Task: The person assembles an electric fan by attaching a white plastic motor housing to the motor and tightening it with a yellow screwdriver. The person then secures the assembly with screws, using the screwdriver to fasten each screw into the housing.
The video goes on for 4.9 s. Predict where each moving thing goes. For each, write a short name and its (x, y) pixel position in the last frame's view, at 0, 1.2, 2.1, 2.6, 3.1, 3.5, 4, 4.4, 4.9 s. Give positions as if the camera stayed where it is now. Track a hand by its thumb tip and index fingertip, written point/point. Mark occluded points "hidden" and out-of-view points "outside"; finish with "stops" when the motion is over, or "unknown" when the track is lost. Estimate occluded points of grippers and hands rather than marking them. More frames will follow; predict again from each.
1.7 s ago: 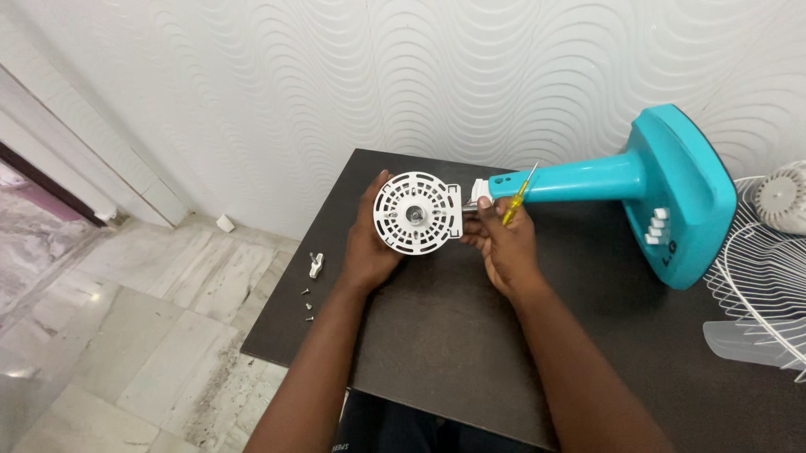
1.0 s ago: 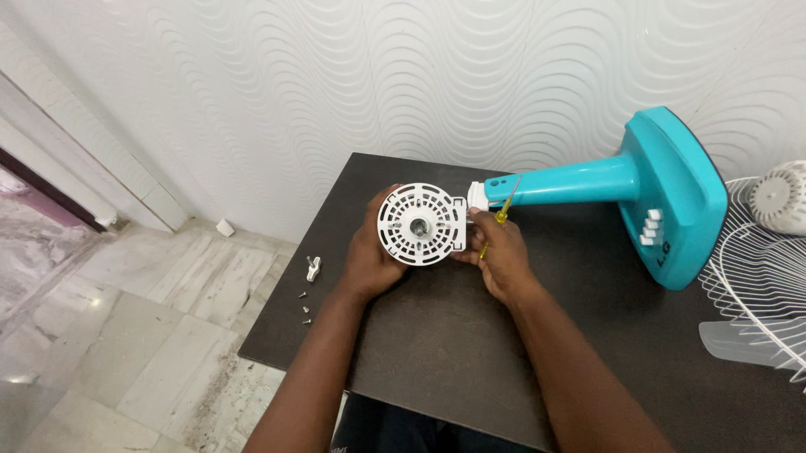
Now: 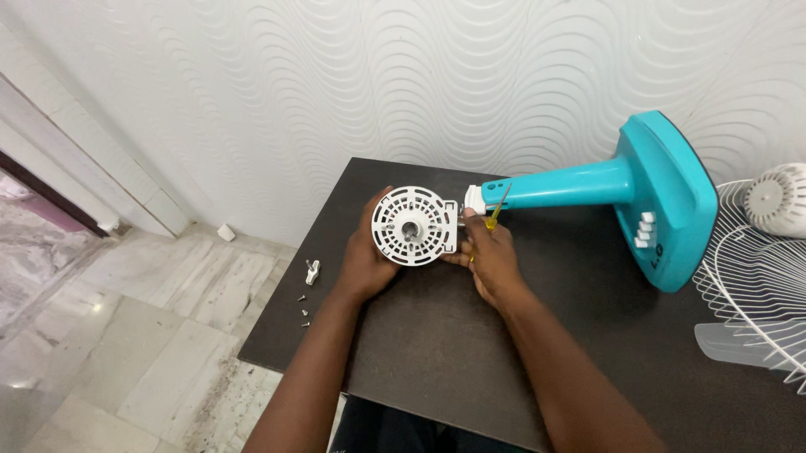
fan motor with white plastic housing: (412, 226) (412, 231) (412, 237) (409, 241) (407, 242) (408, 242) (411, 240) (413, 238) (429, 237)
small metal screw: (305, 312) (305, 312) (305, 312) (305, 312) (305, 312) (297, 313) (355, 289) (405, 268) hidden
left hand: (413, 243)/(388, 187) (415, 246)/(393, 195) (372, 300)/(370, 285) (358, 316)/(353, 314) (331, 318)/(298, 299) (309, 310)/(286, 310) (373, 303)/(374, 294) (403, 272)/(396, 265) (425, 226)/(423, 218)
right hand: (470, 211)/(455, 215) (464, 214)/(456, 232) (462, 215)/(455, 228) (458, 219)/(453, 229) (456, 218)/(454, 231) (456, 218)/(456, 230) (465, 210)/(455, 230) (465, 208)/(449, 217) (471, 206)/(475, 196)

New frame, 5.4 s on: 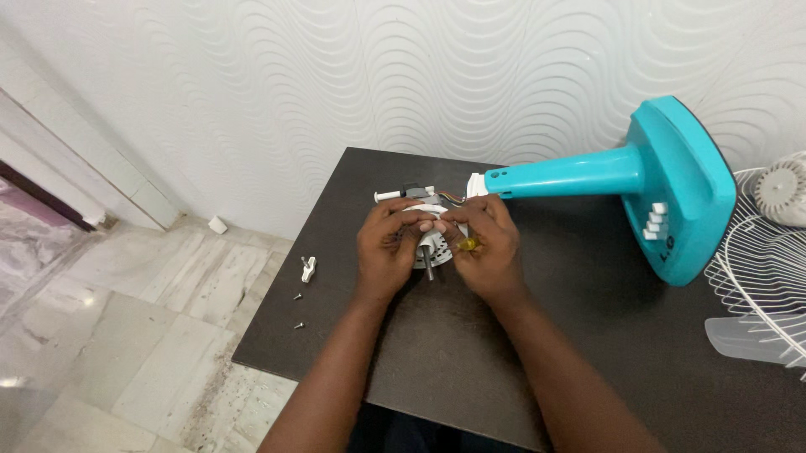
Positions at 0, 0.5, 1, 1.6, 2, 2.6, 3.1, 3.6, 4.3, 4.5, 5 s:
fan motor with white plastic housing: (429, 235) (428, 235) (428, 231) (427, 230) (406, 224) (409, 229) stops
yellow screwdriver: (469, 243) (452, 250) (464, 248) (486, 234) (478, 239) (456, 249) (464, 240) (468, 229) (473, 227) stops
left hand: (428, 221)/(428, 214) (430, 220)/(431, 216) (418, 219)/(403, 193) (423, 216)/(407, 196) (389, 201)/(382, 196) (393, 206)/(386, 197) (393, 206)/(385, 197) (396, 206)/(388, 196) stops
right hand: (437, 224)/(444, 215) (433, 235)/(441, 220) (445, 231)/(453, 222) (466, 218)/(468, 218) (454, 228)/(461, 225) (438, 246)/(445, 233) (432, 230)/(431, 238) (433, 229)/(433, 236) (436, 230)/(437, 233) (437, 229)/(437, 233) (436, 225)/(442, 238)

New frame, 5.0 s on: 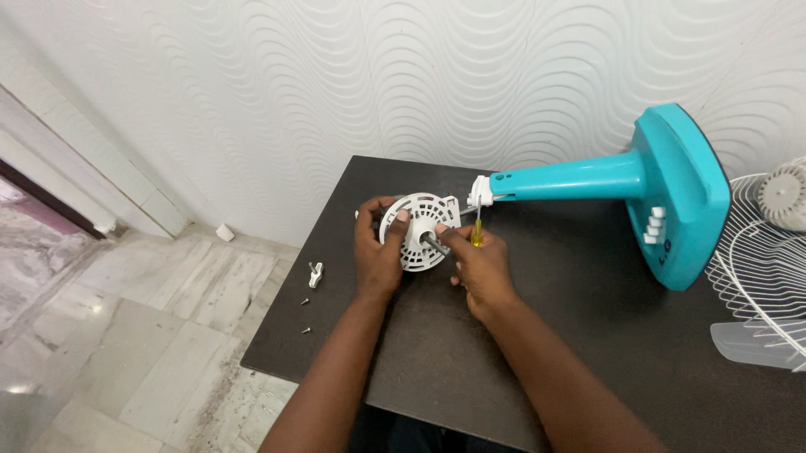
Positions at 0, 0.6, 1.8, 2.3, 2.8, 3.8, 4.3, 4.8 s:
fan motor with white plastic housing: (418, 232) (416, 230) (413, 231) (412, 231) (411, 230) (411, 232) (397, 221) (404, 216)
yellow screwdriver: (477, 232) (473, 232) (441, 243) (451, 241) (450, 234) (447, 242) (500, 219) (484, 222)
left hand: (404, 211)/(395, 200) (401, 212)/(391, 202) (397, 212)/(392, 203) (395, 212)/(391, 202) (392, 211)/(389, 203) (393, 211)/(391, 203) (360, 203)/(373, 199) (365, 204)/(384, 195)
right hand: (439, 229)/(445, 241) (440, 226)/(446, 239) (442, 244)/(442, 224) (444, 239)/(437, 222) (447, 233)/(446, 218) (437, 236)/(443, 221) (470, 216)/(472, 216) (458, 216)/(449, 223)

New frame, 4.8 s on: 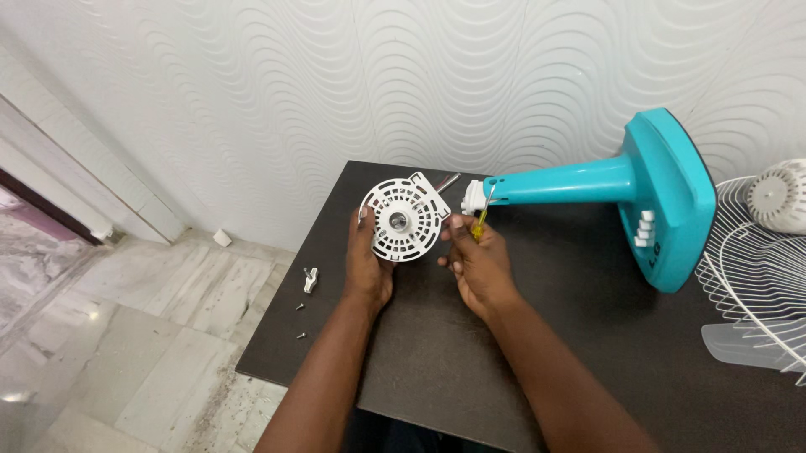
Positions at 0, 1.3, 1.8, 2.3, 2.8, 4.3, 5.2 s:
yellow screwdriver: (480, 224) (476, 233) (476, 239) (458, 237) (450, 257) (443, 266) (443, 266)
left hand: (361, 207)/(380, 198) (380, 209)/(373, 202) (376, 208)/(367, 204) (375, 208)/(366, 202) (378, 207)/(368, 201) (386, 210)/(370, 203) (388, 211)/(373, 204)
right hand: (454, 218)/(445, 225) (465, 226)/(458, 219) (465, 242)/(463, 220) (449, 240)/(447, 234) (439, 262)/(463, 270) (462, 234)/(458, 228) (458, 228)/(454, 223)

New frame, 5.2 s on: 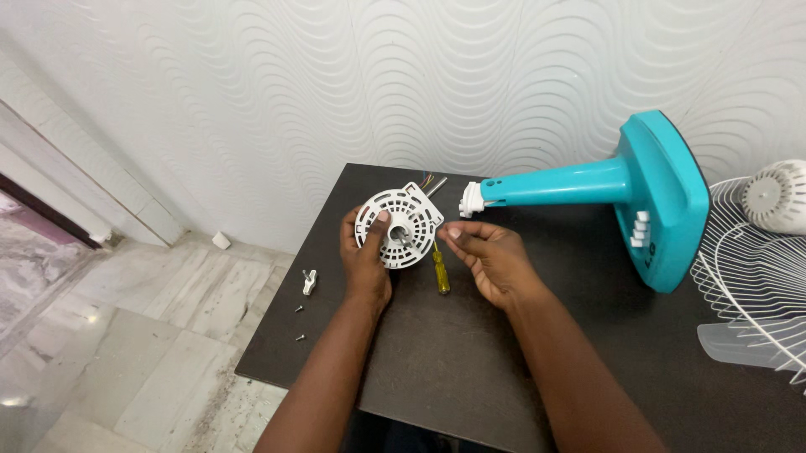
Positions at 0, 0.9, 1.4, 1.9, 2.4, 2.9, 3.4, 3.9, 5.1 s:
yellow screwdriver: (440, 266) (440, 266) (440, 266) (440, 266) (440, 266) (440, 266) (448, 249) (455, 229) (453, 230)
small metal screw: hidden (423, 240) (422, 236) (423, 231) (423, 226) (424, 222) hidden hidden hidden
left hand: (384, 214)/(370, 208) (393, 218)/(375, 211) (396, 219)/(379, 211) (401, 219)/(383, 210) (404, 222)/(385, 211) (396, 220)/(378, 211) (387, 211)/(366, 204) stops
right hand: (454, 231)/(450, 226) (431, 240)/(432, 229) (427, 232)/(439, 232) (431, 230)/(449, 235) (428, 229)/(448, 227) (443, 214)/(445, 223) (447, 258)/(459, 252) (450, 236)/(456, 221) (444, 235)/(451, 220)

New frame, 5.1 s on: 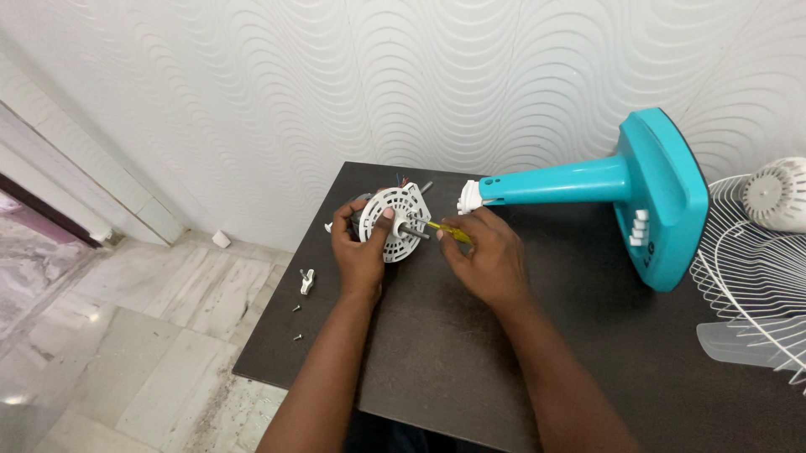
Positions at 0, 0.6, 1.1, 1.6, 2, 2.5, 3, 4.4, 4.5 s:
left hand: (389, 213)/(367, 202) (402, 219)/(374, 206) stops
right hand: (441, 234)/(447, 219) (445, 233)/(456, 233) (446, 238)/(460, 230) (441, 238)/(454, 233) (447, 229)/(456, 248) (448, 227)/(457, 242) (449, 236)/(457, 227) (446, 239)/(454, 228) (443, 235)/(451, 230)

